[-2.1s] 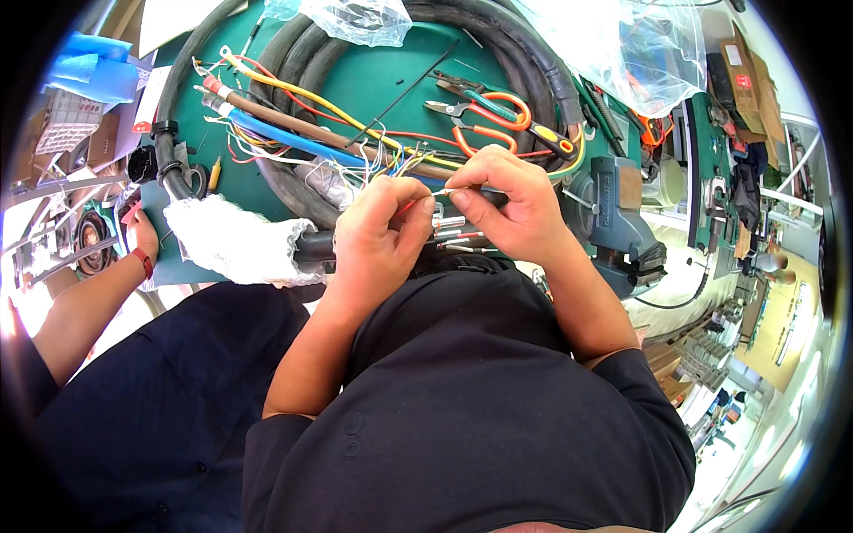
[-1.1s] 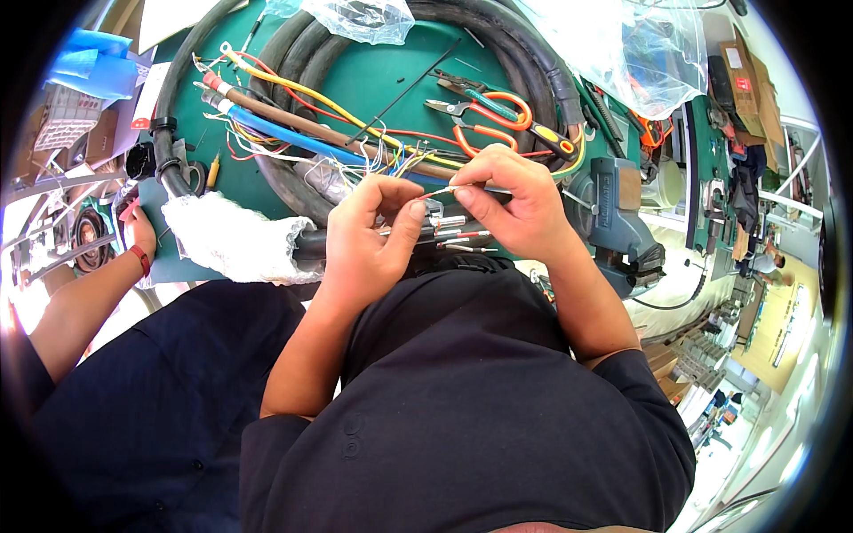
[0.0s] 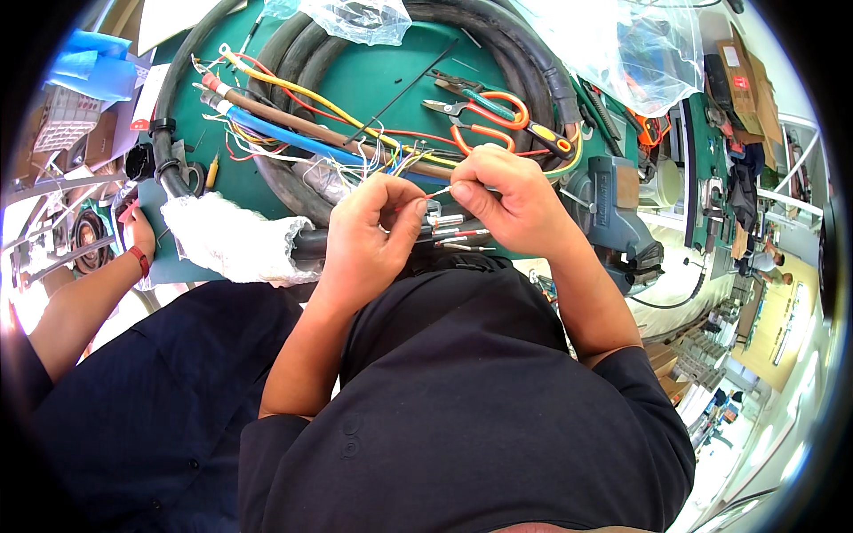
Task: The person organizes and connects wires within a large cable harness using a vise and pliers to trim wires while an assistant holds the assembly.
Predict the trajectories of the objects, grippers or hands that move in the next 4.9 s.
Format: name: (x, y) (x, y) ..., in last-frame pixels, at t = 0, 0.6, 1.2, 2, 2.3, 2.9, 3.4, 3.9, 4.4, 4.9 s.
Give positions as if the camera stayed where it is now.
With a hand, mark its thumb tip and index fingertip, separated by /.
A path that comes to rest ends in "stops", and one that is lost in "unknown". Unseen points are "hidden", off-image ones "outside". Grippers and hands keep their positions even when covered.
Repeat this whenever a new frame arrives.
thin red wire of the cable harness: (433, 195) (370, 145) (334, 140) (337, 138) (338, 137) (397, 163) (435, 193) (411, 182) (409, 171) (394, 180)
left hand: (419, 202)/(413, 197) (363, 160)/(370, 163) (336, 162)/(339, 157) (340, 161)/(341, 155) (342, 160)/(342, 156) (389, 177)/(388, 173) (420, 203)/(418, 201) (399, 198)/(397, 192) (399, 187)/(398, 183) (385, 192)/(384, 188)
right hand: (454, 191)/(459, 181) (462, 183)/(456, 171) (445, 221)/(442, 213) (440, 234)/(439, 227) (446, 229)/(441, 223) (462, 195)/(456, 167) (455, 189)/(449, 183) (482, 209)/(478, 186) (523, 234)/(511, 224) (541, 225)/(524, 225)

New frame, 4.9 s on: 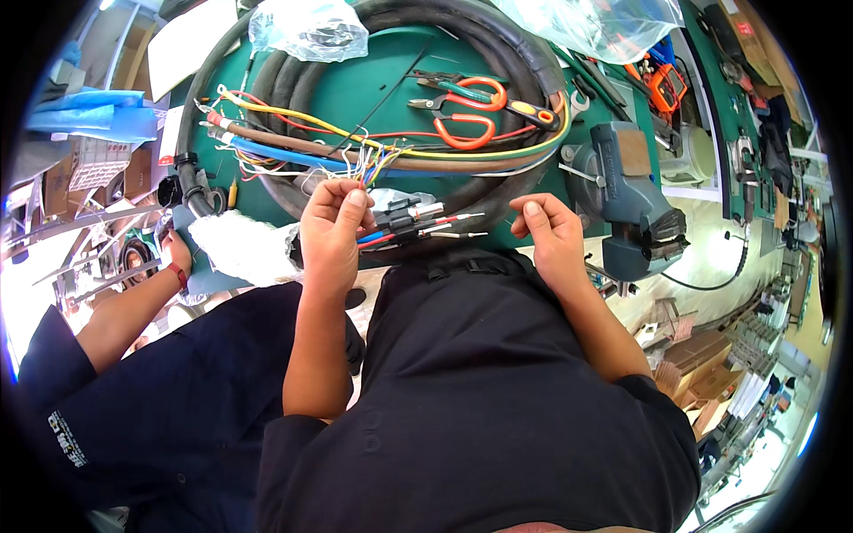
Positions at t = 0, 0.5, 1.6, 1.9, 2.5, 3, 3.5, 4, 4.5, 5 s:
thin red wire of the cable harness: (365, 180) (369, 180) (343, 172) (345, 165) (375, 171) (378, 170) (383, 184) (390, 205) (397, 220) (375, 239)
small metal contact pin: hidden hidden hidden hidden hidden hidden hidden hidden (408, 213) (451, 178)
left hand: (357, 192)/(358, 188) (364, 198)/(366, 194) (341, 184)/(343, 185) (343, 178)/(345, 175) (363, 188)/(367, 185) (371, 187)/(374, 179) (376, 217)/(374, 201) (377, 228)/(378, 212) (403, 227)/(399, 215) (369, 241)/(369, 237)
right hand: (528, 203)/(512, 206) (515, 206)/(502, 209) (735, 233)/(714, 193) (688, 209)/(668, 190) (419, 180)/(408, 149) (387, 160)/(383, 159) (397, 167)/(390, 165) (412, 187)/(405, 185) (413, 205)/(408, 202) (461, 176)/(452, 176)

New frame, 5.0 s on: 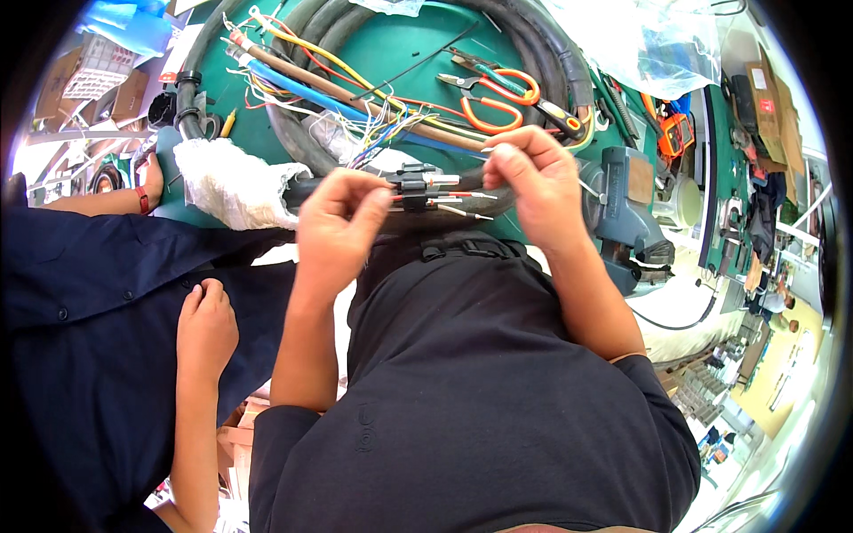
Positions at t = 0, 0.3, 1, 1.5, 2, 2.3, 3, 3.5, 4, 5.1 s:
thin red wire of the cable harness: (389, 193) (341, 197) (359, 200) (365, 206) (362, 208) (345, 180) (303, 167) (290, 92) (359, 99) (341, 173)
small metal contact pin: (486, 151) (503, 168) hidden hidden hidden hidden (537, 166) (540, 161) (519, 154) hidden
left hand: (382, 194)/(382, 189) (315, 195)/(318, 188) (395, 245)/(389, 237) (409, 242)/(402, 235) (362, 218)/(363, 204) (345, 188)/(342, 171) (306, 177)/(303, 161) (287, 100)/(290, 96) (355, 108)/(353, 103) (342, 185)/(338, 178)
right hand: (498, 151)/(487, 148) (518, 167)/(507, 162) (478, 228)/(466, 223) (491, 236)/(479, 232) (504, 224)/(493, 220) (516, 211)/(502, 207) (565, 175)/(550, 162) (569, 172)/(555, 154) (543, 171)/(531, 155) (503, 197)/(502, 168)

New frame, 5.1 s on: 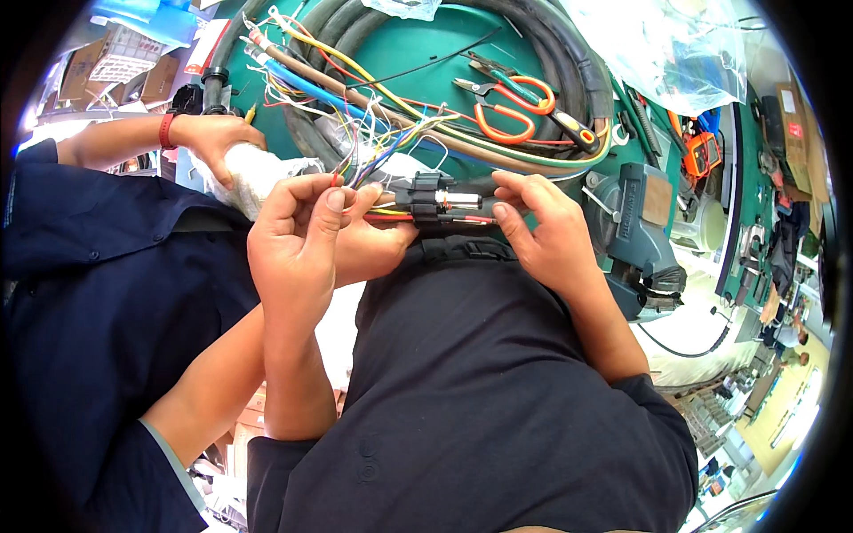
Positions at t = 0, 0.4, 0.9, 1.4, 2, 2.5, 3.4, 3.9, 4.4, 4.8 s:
thin red wire of the cable harness: (335, 180) (329, 175) (315, 186) (345, 192) (327, 168) (136, 255) hidden hidden (105, 499) outside
small metal contact pin: hidden hidden hidden hidden hidden hidden (677, 116) (700, 179) hidden hidden
left hand: (334, 191)/(333, 183) (332, 186)/(332, 179) (323, 204)/(322, 189) (346, 213)/(342, 193) (339, 204)/(332, 183) (147, 293)/(163, 259) unknown
right hand: (500, 209)/(502, 179) (456, 177)/(458, 169) (419, 169)/(457, 144) (500, 148)/(513, 122) (644, 15)/(656, 20) (686, 19)/(656, 13) (703, 105)/(701, 97) (727, 177)/(724, 157) (590, 334)/(557, 342) (484, 311)/(450, 308)

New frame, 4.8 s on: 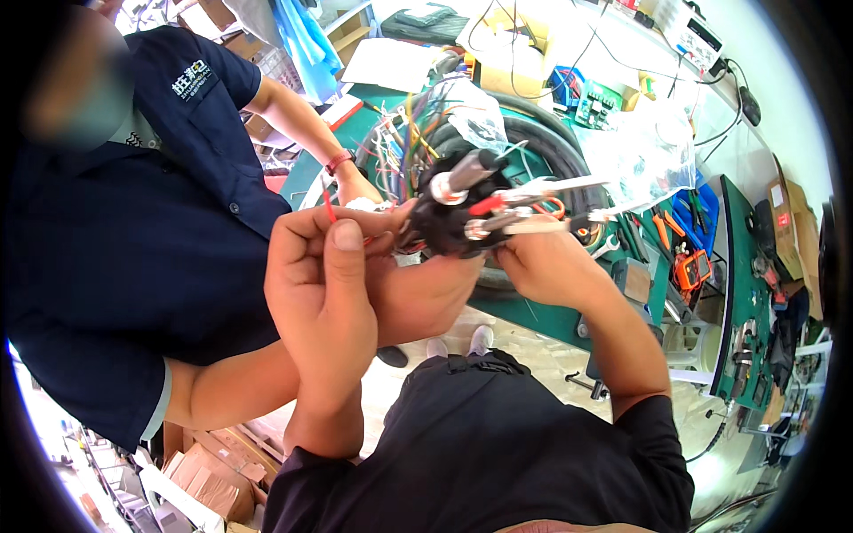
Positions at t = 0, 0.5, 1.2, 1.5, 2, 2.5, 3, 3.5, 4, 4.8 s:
thin red wire of the cable harness: (329, 208) (501, 186) hidden hidden hidden hidden hidden hidden hidden hidden
left hand: (343, 220)/(353, 217) (522, 206)/(510, 190) (583, 433)/(587, 426) (556, 455)/(560, 449) (594, 457)/(597, 451) (627, 451)/(624, 447) (620, 454)/(617, 450) (609, 318)/(595, 302) (579, 228)/(568, 217) (660, 190)/(641, 141)
right hand: (507, 250)/(491, 248) (578, 224)/(566, 218) (669, 312)/(663, 297) (669, 376)/(667, 363) (674, 391)/(673, 379) (687, 382)/(684, 372) (681, 387)/(678, 378) (683, 393)/(678, 389) (672, 412)/(668, 406) (721, 379)/(718, 373)

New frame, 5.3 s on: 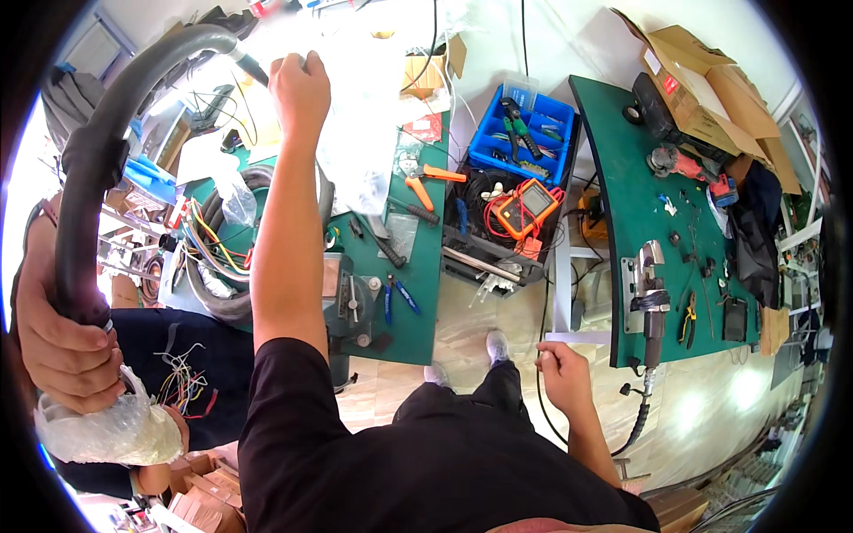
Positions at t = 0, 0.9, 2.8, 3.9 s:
large clear plastic bag: (357, 120) (713, 134) (663, 199) (663, 199)
metal vise handle: (331, 387) (331, 387) (331, 387) (293, 387)
left hand: (318, 53)/(308, 69) (718, 71)/(706, 75) (284, 392)/(281, 383) (268, 382)/(269, 375)
right hand: (545, 355)/(539, 349) (627, 312)/(622, 307) (356, 271)/(355, 256) (366, 241)/(359, 233)

